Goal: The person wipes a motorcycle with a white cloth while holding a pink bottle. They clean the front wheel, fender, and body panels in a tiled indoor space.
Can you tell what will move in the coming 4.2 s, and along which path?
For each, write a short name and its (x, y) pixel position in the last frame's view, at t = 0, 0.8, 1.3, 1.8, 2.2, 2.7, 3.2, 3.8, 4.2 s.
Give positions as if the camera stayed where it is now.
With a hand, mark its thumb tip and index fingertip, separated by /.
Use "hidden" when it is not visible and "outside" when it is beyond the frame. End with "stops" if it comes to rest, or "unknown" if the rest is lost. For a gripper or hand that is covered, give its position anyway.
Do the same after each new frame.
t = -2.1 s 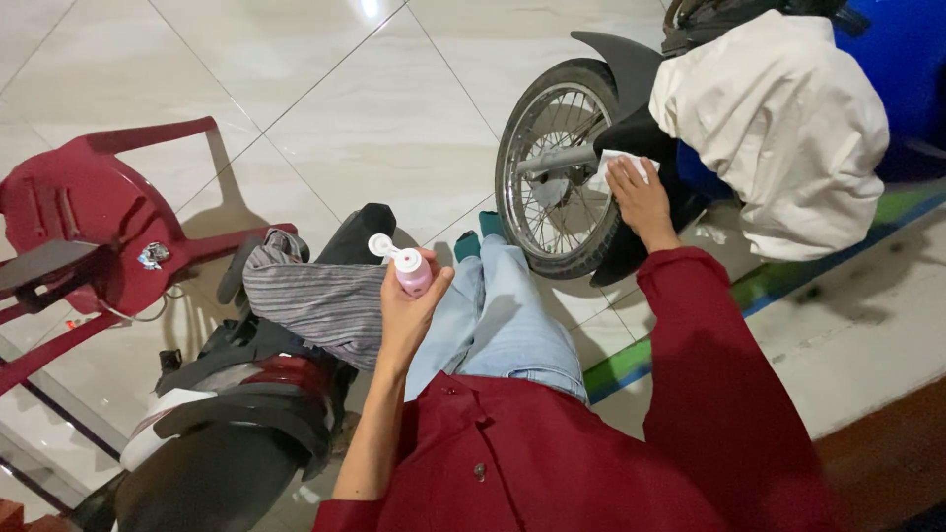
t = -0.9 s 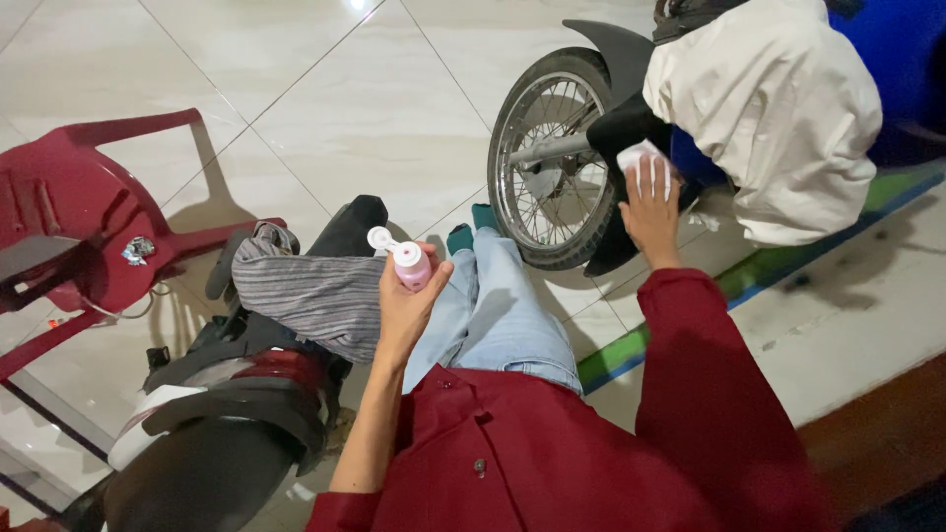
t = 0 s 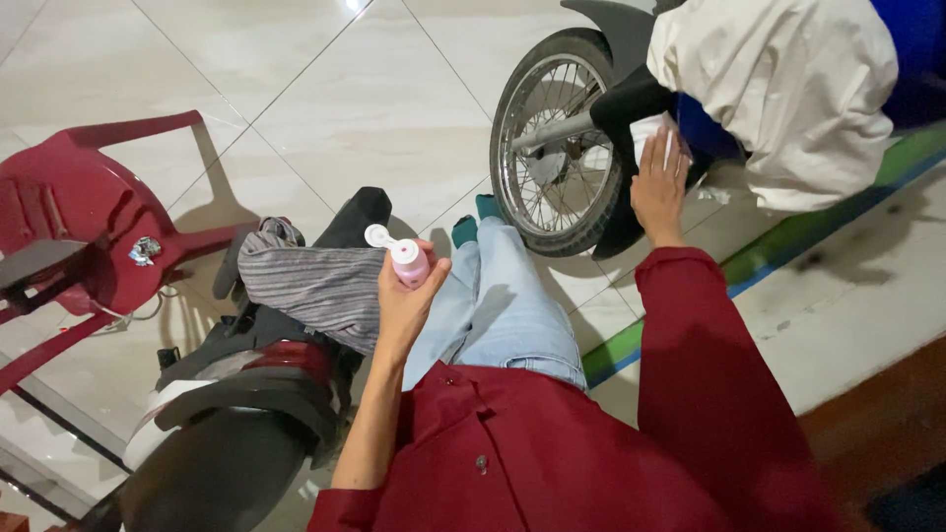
pink bottle with white flip cap: (409, 265) (421, 272) (444, 274) (480, 290) (504, 315) (523, 333) (535, 348) (558, 347) (564, 355)
small white wiping cloth: (652, 137) (670, 147) (680, 182) (649, 185) (613, 223) (629, 198) (607, 250) (660, 195) (598, 254)
left hand: (454, 262)/(432, 248) (461, 275)/(441, 259) (482, 277)/(462, 261) (519, 293)/(500, 277) (543, 312)/(522, 298) (562, 326)/(540, 315) (572, 341)/(550, 329) (599, 341)/(576, 329) (602, 347)/(579, 336)
right hand: (634, 172)/(652, 132) (648, 166)/(682, 132) (634, 202)/(675, 172) (633, 210)/(637, 180) (608, 239)/(596, 224) (621, 217)/(610, 196) (612, 261)/(597, 252) (654, 212)/(652, 193) (598, 259)/(596, 246)

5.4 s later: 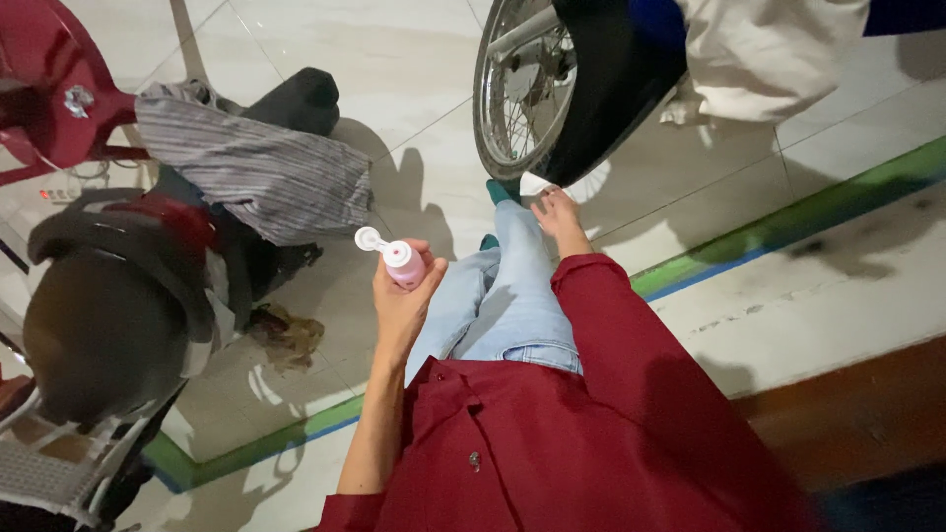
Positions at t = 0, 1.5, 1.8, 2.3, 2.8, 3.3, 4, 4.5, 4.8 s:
pink bottle with white flip cap: (404, 266) (367, 346) (370, 346) (374, 342) (389, 340) (399, 330) (460, 287) (479, 290) (488, 290)
small white wiping cloth: (535, 186) (566, 178) (553, 173) (586, 142) (582, 139) (614, 132) (599, 162) (591, 183) (625, 142)
left hand: (449, 264)/(426, 250) (403, 336)/(385, 327) (406, 337)/(386, 327) (409, 334)/(392, 324) (420, 336)/(408, 325) (433, 323)/(419, 312) (504, 276)/(480, 265) (524, 278)/(498, 268) (533, 277)/(508, 268)
right hand: (548, 196)/(552, 182) (565, 201)/(560, 187) (553, 208)/(542, 184) (591, 151)/(587, 136) (597, 149)/(601, 131) (624, 133)/(638, 111) (599, 163)/(625, 141) (602, 158)/(614, 144) (629, 134)/(656, 109)

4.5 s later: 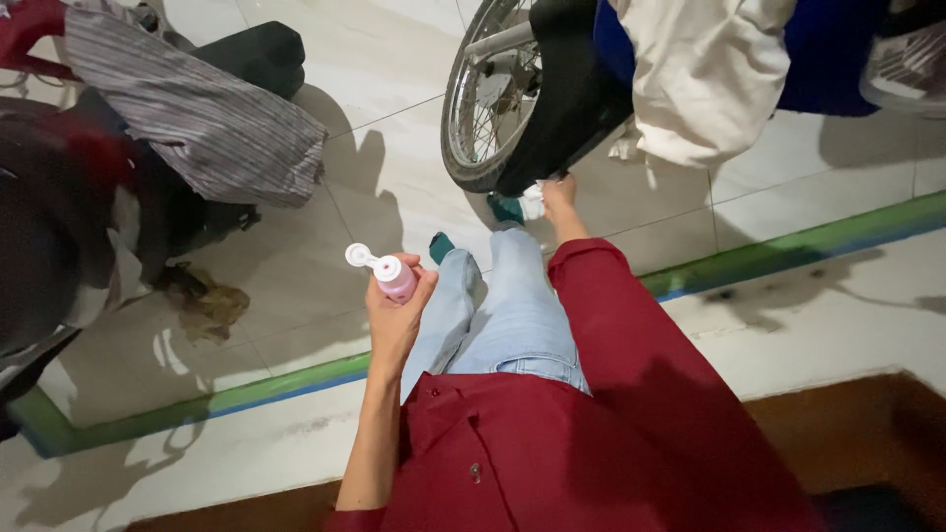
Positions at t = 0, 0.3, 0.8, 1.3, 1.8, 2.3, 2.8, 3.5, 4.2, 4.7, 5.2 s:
pink bottle with white flip cap: (395, 278) (405, 279) (404, 290) (386, 328) (388, 350) (404, 347) (437, 323) (466, 300) (482, 286) (492, 278) (488, 273)
small white wiping cloth: (534, 201) (567, 169) (526, 199) (525, 201) (523, 203) (579, 173) (724, 152) outside (816, 29) outside outside
left hand: (440, 273)/(418, 260) (449, 274)/(428, 262) (447, 283)/(426, 272) (427, 316)/(407, 307) (430, 335)/(409, 326) (446, 339)/(425, 327) (478, 324)/(457, 309) (507, 295)/(486, 280) (530, 282)/(505, 266) (539, 274)/(514, 257) (536, 267)/(513, 251)
right hand: (547, 179)/(559, 168) (571, 162)/(599, 144) (540, 193)/(552, 172) (559, 163)/(585, 149) (534, 193)/(546, 174) (590, 177)/(593, 159) (741, 151)/(750, 119) (733, 43)/outside (741, 100)/(796, 23) (705, 39)/outside (721, 55)/outside

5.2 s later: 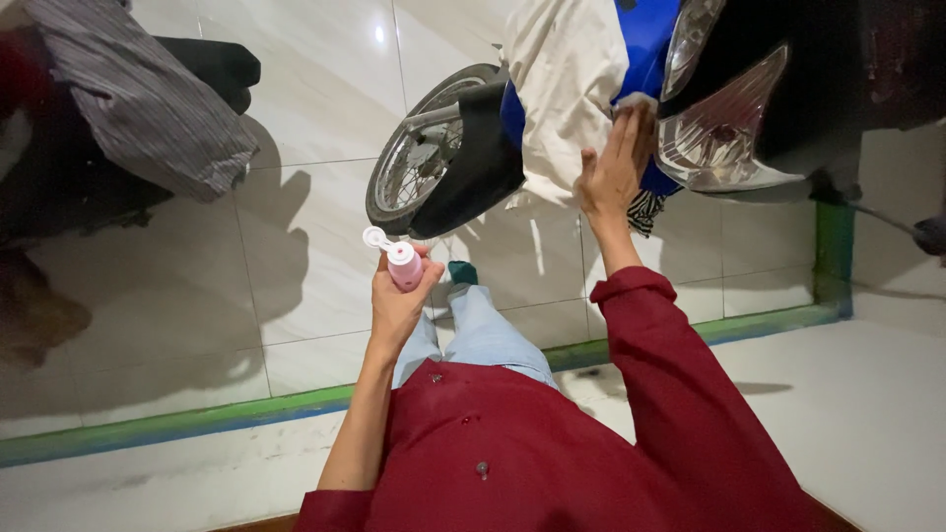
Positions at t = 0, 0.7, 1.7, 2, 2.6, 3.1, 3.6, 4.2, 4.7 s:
pink bottle with white flip cap: (404, 266) (399, 262) (408, 260) (410, 259) (428, 257) (446, 254) (471, 242) (522, 234) (557, 236)
small white wiping cloth: (636, 106) (628, 135) (645, 65) (633, 116) (621, 146) (632, 177) (631, 181) (643, 190) (613, 210)
left hand: (444, 266)/(427, 252) (442, 263)/(422, 248) (442, 260)/(426, 247) (451, 262)/(433, 247) (465, 262)/(448, 247) (483, 258)/(466, 241) (508, 246)/(491, 229) (557, 242)/(541, 226) (583, 248)/(560, 227)
right hand: (583, 150)/(627, 104) (579, 175)/(611, 132) (586, 98)/(643, 60) (577, 151)/(626, 115) (579, 186)/(611, 145) (595, 200)/(605, 203) (596, 208)/(619, 176) (632, 222)/(631, 197) (609, 224)/(631, 190)

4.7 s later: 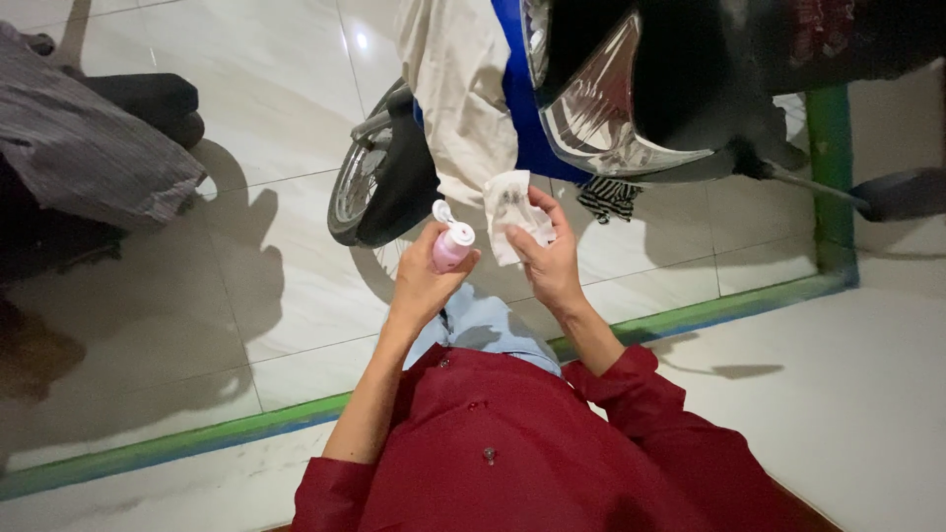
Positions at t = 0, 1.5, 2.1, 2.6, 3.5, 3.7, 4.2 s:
pink bottle with white flip cap: (452, 247) (425, 267) (415, 281) (410, 298) (401, 275) (397, 271) (410, 260)
small white wiping cloth: (514, 213) (455, 258) (477, 245) (732, 113) (540, 8) (533, 70) outside
left hand: (480, 257)/(456, 237) (411, 277)/(402, 272) (437, 299)/(414, 277) (434, 309)/(414, 295) (429, 284)/(406, 269) (427, 283)/(400, 262) (440, 270)/(413, 249)
right hand: (509, 228)/(533, 190) (455, 261)/(452, 253) (495, 247)/(494, 236) (683, 149)/(689, 146) (492, 92)/(529, 28) (485, 142)/(519, 81) (480, 52)/outside

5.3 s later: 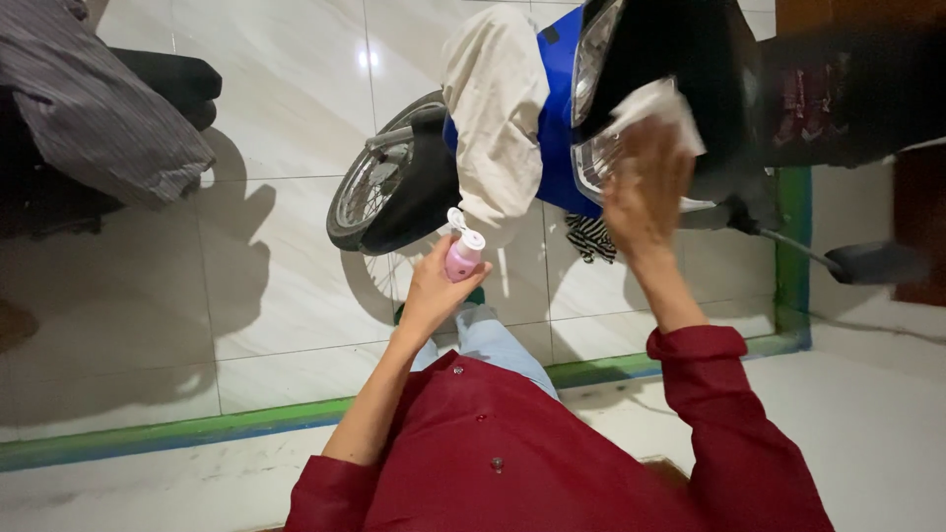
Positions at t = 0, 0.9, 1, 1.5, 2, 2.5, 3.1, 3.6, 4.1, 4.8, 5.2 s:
pink bottle with white flip cap: (464, 256) (476, 262) (480, 264) (487, 263) (507, 260) (521, 256) (552, 252) (573, 249) (576, 258) (577, 259) (575, 250)
small white wiping cloth: (658, 115) (643, 149) (632, 160) (602, 212) (671, 220) (618, 232) (686, 228) (724, 206) (645, 220) (735, 183) (675, 137)
left hand: (493, 271)/(469, 249) (503, 279)/(477, 252) (506, 279)/(482, 253) (514, 279)/(490, 254) (537, 277)/(511, 252) (552, 275)/(525, 246) (578, 272)/(555, 248) (600, 267)/(579, 246) (603, 274)/(582, 254) (604, 279)/(583, 261) (604, 266)/(583, 254)
right hand: (602, 174)/(619, 136) (592, 206)/(616, 166) (584, 206)/(606, 165) (599, 234)/(590, 215) (630, 240)/(647, 217) (624, 241)/(617, 239) (673, 244)/(680, 239) (725, 216)/(732, 210) (657, 227)/(656, 232) (718, 198)/(737, 193) (662, 153)/(662, 131)

